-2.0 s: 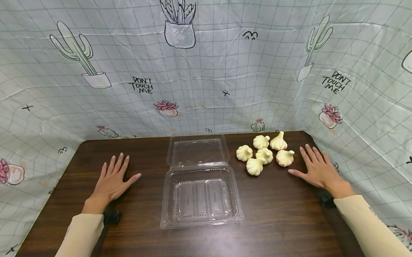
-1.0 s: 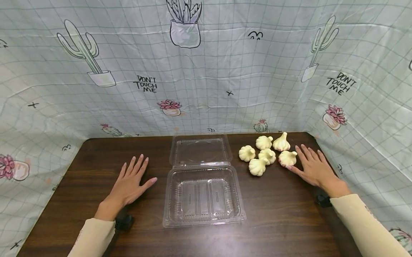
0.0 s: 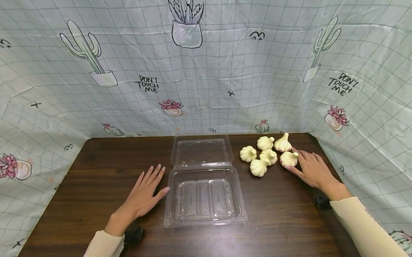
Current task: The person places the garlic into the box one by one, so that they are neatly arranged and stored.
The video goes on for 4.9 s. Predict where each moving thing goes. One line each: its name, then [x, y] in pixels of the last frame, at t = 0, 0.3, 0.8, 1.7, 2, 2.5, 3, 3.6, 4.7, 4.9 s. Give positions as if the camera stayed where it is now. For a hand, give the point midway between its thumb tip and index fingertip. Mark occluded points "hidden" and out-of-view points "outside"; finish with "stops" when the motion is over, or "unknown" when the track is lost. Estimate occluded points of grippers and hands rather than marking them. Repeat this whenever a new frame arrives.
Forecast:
garlic bulb: [288, 159] [288, 159] [288, 159] [289, 160] [290, 161] [294, 157] [286, 154] [257, 162] [216, 179] [211, 180]
left hand: [169, 177] [171, 178] [174, 180] stops
right hand: [290, 158] [289, 158] [289, 158] [288, 159] [289, 159] [292, 157] [286, 153] [258, 160] [217, 179] [212, 179]

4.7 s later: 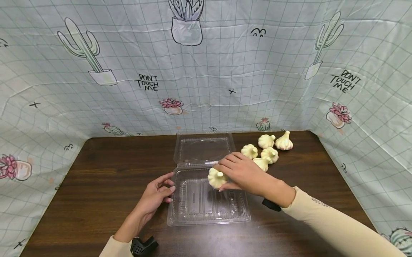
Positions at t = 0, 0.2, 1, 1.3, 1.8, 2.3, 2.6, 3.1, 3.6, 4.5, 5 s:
garlic bulb: [217, 178] [212, 179] [195, 181] [192, 183] [189, 185] stops
right hand: [218, 178] [213, 178] [196, 181] [193, 183] [192, 185] [190, 189] [188, 187] [188, 186] [192, 180] [245, 163] [262, 163]

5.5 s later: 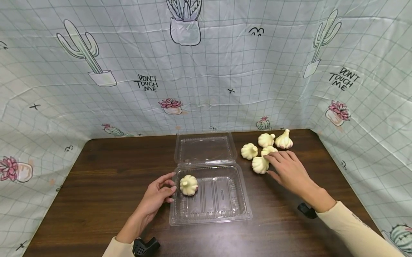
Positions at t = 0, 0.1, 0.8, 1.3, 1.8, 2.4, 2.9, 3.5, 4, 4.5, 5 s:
garlic bulb: [260, 165] [259, 165] [255, 170] [253, 173] [255, 174] [251, 170] [226, 185] [209, 196] [201, 205] [197, 208] [193, 210]
right hand: [266, 163] [265, 163] [258, 169] [253, 172] [254, 174] [249, 170] [227, 186] [210, 197] [203, 205] [199, 209] [195, 210]

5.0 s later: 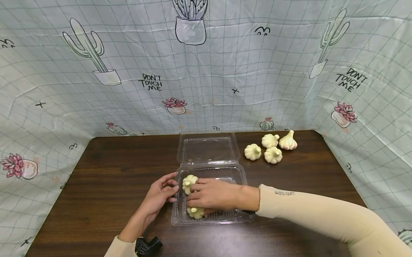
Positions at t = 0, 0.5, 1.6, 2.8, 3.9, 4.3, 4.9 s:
right hand: [198, 210] [195, 208] [196, 199] [225, 181] [274, 158] stops

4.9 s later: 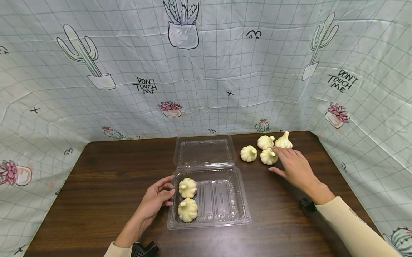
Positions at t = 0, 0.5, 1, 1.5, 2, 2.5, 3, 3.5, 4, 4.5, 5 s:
garlic bulb: [268, 156] [269, 157] [269, 159] [267, 161] [267, 161] [259, 161] [247, 165] [228, 175] [212, 183] [208, 185] [207, 187]
right hand: [270, 157] [271, 158] [270, 159] [268, 160] [267, 161] [260, 160] [248, 165] [230, 175] [215, 183] [210, 186] [209, 188]

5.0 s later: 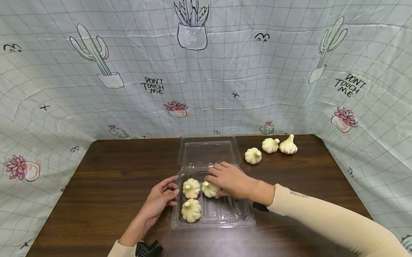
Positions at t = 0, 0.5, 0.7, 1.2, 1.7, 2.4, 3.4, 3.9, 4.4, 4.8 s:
garlic bulb: [253, 156] [253, 156] [253, 156] [253, 156] [253, 156] [253, 156] [252, 161] [254, 158] [233, 184] [222, 204]
right hand: [213, 188] [213, 188] [212, 188] [218, 178] [252, 155] [257, 157] [253, 161] [255, 159] [235, 183] [223, 202]

